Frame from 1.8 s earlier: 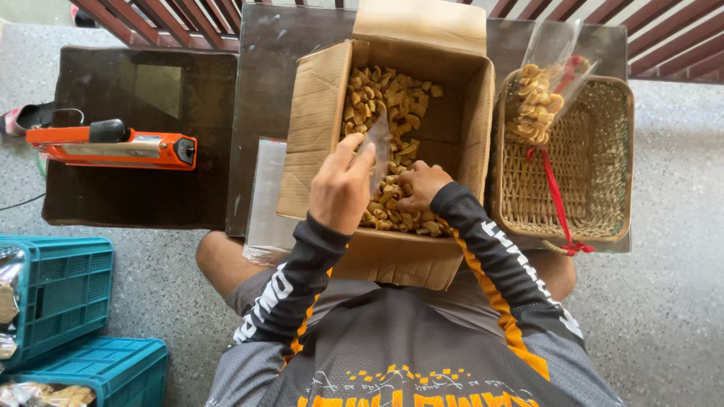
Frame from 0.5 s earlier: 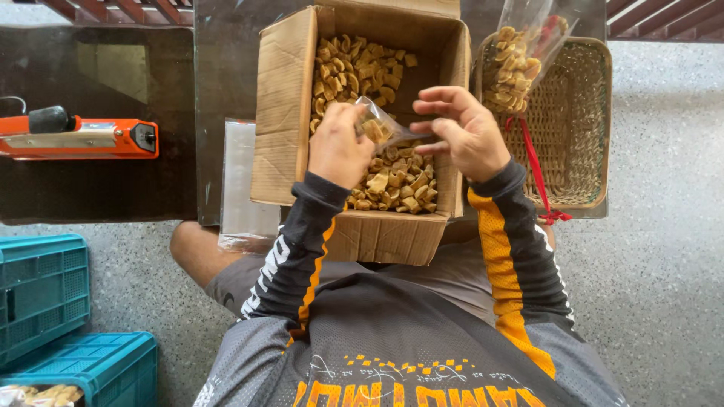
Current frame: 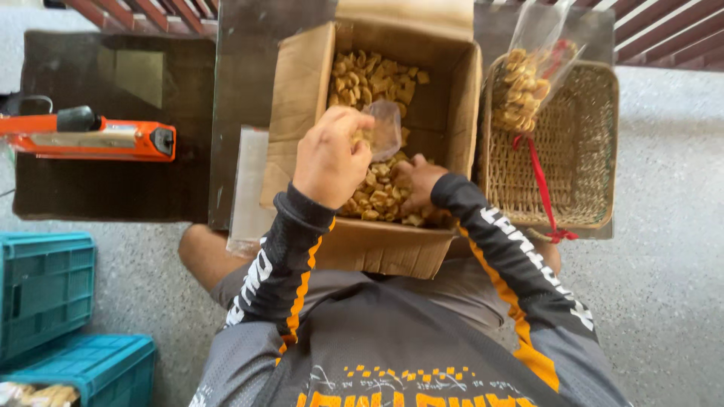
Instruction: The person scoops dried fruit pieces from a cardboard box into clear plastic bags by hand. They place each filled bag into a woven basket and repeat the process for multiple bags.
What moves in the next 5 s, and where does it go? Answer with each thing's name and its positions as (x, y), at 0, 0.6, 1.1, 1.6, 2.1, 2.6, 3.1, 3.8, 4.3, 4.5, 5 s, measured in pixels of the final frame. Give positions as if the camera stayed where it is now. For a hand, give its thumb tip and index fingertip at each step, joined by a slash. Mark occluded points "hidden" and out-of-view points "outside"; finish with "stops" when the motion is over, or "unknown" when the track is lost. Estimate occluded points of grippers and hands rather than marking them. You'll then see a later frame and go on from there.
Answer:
clear plastic bag: (381, 131) (393, 126) (397, 123) (394, 127) (374, 145) (378, 151) (391, 142) (381, 134) (365, 123) (366, 122) (370, 126)
handful of dried fruit pieces: (407, 187) (445, 113) (401, 94) (392, 135) hidden hidden hidden hidden hidden hidden hidden
handful of dried fruit pieces: hidden hidden hidden hidden hidden (409, 158) (410, 111) (377, 137) hidden hidden hidden
handful of dried fruit pieces: hidden hidden hidden hidden hidden hidden hidden hidden hidden (398, 164) (403, 103)
left hand: (361, 136)/(369, 117) (378, 140)/(384, 112) (394, 131)/(385, 100) (382, 126)/(384, 90) (357, 140)/(369, 119) (358, 143)/(368, 128) (388, 144)/(385, 112) (368, 140)/(364, 103) (356, 139)/(354, 102) (356, 137)/(355, 102) (364, 133)/(364, 98)
right hand: (408, 206)/(397, 162) (425, 131)/(430, 108) (416, 118)/(399, 79) (429, 111)/(407, 87) (367, 178)/(379, 141) (407, 175)/(397, 152) (403, 137)/(394, 96) (444, 112)/(420, 73) (393, 168)/(400, 140) (397, 176)/(397, 151) (396, 125)/(396, 102)

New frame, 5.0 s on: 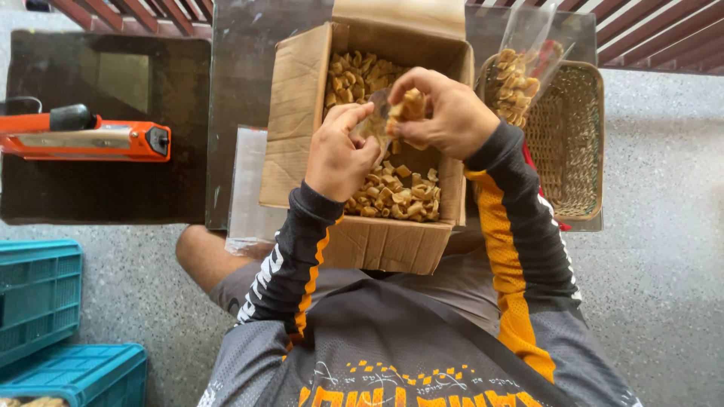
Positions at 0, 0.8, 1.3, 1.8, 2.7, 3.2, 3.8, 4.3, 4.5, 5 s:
clear plastic bag: (374, 130) (366, 131) (369, 140) (364, 130) (475, 112) (524, 112) (517, 125) stops
left hand: (369, 137)/(369, 103) (354, 129)/(350, 98) (356, 136)/(353, 100) (357, 132)/(350, 93) (455, 164)/(453, 107) (339, 182)/(336, 154) (248, 186)/(239, 165) (287, 167)/(284, 153) (296, 159)/(297, 148) (292, 157)/(293, 151)
right hand: (401, 129)/(401, 107) (389, 152)/(368, 110) (401, 134)/(387, 108) (377, 143)/(365, 114) (573, 76)/(561, 69) (562, 95)/(555, 90) (552, 108)/(544, 92) (381, 152)/(385, 133) (380, 153)/(379, 140) (425, 149)/(426, 138)

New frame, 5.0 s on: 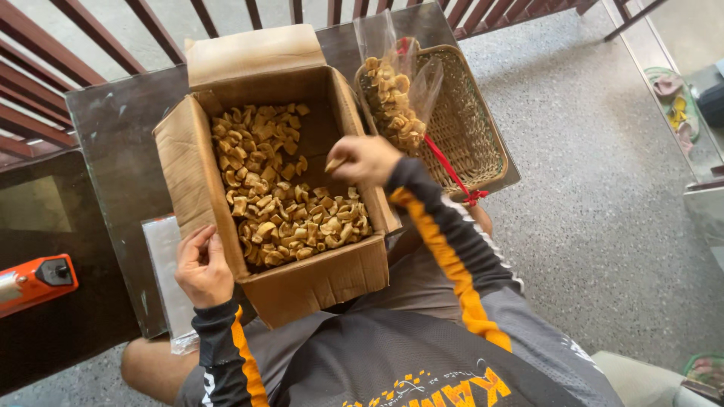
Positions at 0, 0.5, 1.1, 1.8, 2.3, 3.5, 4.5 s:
clear plastic bag: hidden hidden hidden (190, 275) (184, 265) (286, 212) (300, 169)
dried fruit piece: (334, 165) (439, 49) hidden hidden hidden hidden hidden
left hand: (212, 234)/(211, 227) (211, 237)/(208, 229) (119, 290)/(113, 282) (210, 320)/(210, 340) (199, 320)/(195, 311) (223, 214)/(247, 216) (260, 233)/(262, 229)
right hand: (338, 172)/(336, 161) (434, 54)/(441, 43) (384, 130)/(378, 122) (304, 228)/(297, 221) (302, 233)/(293, 226) (294, 230)/(284, 234) (326, 149)/(305, 158)

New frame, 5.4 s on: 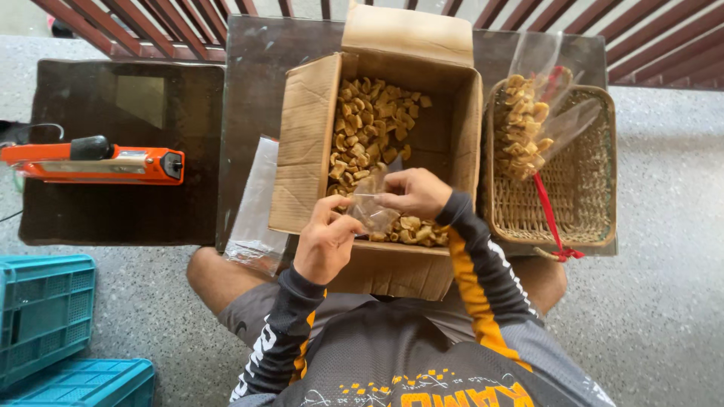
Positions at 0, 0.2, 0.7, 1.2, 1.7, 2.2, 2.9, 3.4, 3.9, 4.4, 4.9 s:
clear plastic bag: (373, 203) (377, 195) (348, 196) (360, 190) (382, 166) (404, 123) (409, 144) (371, 149) (372, 165) (379, 165) (386, 160)
handful of dried fruit pieces: hidden hidden hidden (407, 161) (412, 151) (444, 144) (409, 149) (371, 158) (369, 170) hidden hidden
handful of dried fruit pieces: hidden hidden hidden hidden hidden hidden hidden hidden (405, 185) (422, 154) (400, 142)
left hand: (349, 231)/(358, 227) (340, 219)/(347, 196) (324, 188)/(334, 181) (353, 170)/(362, 153) (369, 151)/(376, 128) (405, 150)/(408, 125) (401, 150)/(397, 115) (361, 156)/(358, 117) (363, 171)/(365, 137) (370, 174)/(374, 141) (384, 168)/(381, 130)
right hand: (379, 201)/(388, 200) (376, 135)/(378, 134) (401, 172)/(402, 140) (407, 177)/(400, 144) (412, 162)/(409, 146) (443, 129)/(425, 118) (464, 115)/(451, 86) (385, 187)/(393, 155) (406, 206)/(393, 171) (421, 172)/(414, 148) (396, 167)/(396, 129)

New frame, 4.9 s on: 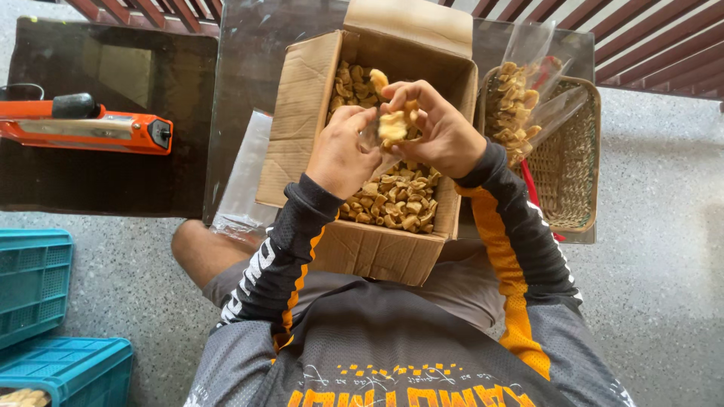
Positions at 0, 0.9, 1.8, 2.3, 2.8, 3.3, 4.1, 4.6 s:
clear plastic bag: (379, 141) (382, 136) (389, 147) (379, 150) (370, 143) (385, 133) (364, 139) (411, 143)
handful of dried fruit pieces: hidden (388, 171) (408, 108) (392, 108) hidden hidden hidden hidden
left hand: (377, 150)/(376, 110) (368, 126)/(375, 99) (376, 143)/(381, 116) (365, 138)/(368, 106) (362, 132)/(361, 101) (392, 167)/(390, 116) (371, 179)/(362, 136) (417, 182)/(417, 137)
right hand: (391, 148)/(393, 108) (381, 183)/(383, 152) (406, 128)/(399, 100) (385, 113)/(373, 100) (386, 143)/(377, 119) (408, 112)/(402, 108) (420, 132)/(421, 112) (439, 168)/(446, 153)

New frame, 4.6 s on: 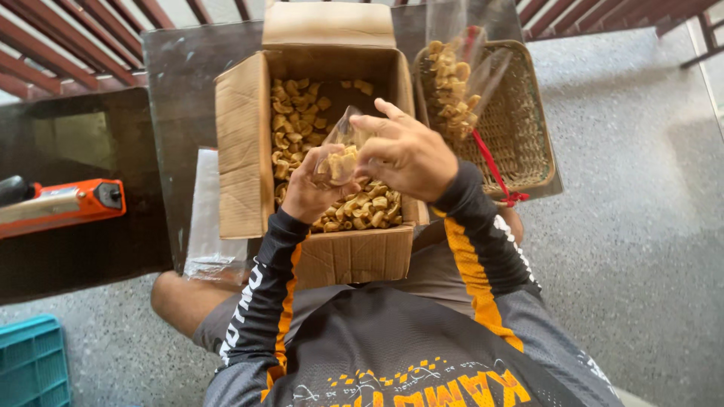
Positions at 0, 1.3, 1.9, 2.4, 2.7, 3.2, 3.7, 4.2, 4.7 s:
clear plastic bag: (342, 153) (450, 129) stops
clear plastic bag: hidden (191, 224) (191, 224) (191, 224) (191, 224) (191, 224) (191, 224) (193, 217) (199, 290)
left hand: (357, 188)/(346, 145) (196, 292)/(196, 291) (205, 280)/(203, 271) (197, 287)/(197, 274) (201, 284)/(202, 271) (206, 276)/(201, 258) (207, 273)/(202, 258) (209, 273)/(208, 258) (203, 268)/(207, 254)
right hand: (363, 171)/(364, 155) (394, 163)/(395, 133) (333, 182)/(325, 163) (327, 183)/(321, 165) (329, 181)/(323, 162) (330, 178)/(325, 162) (329, 176)/(325, 160) (330, 175)/(327, 159) (269, 272)/(225, 220)

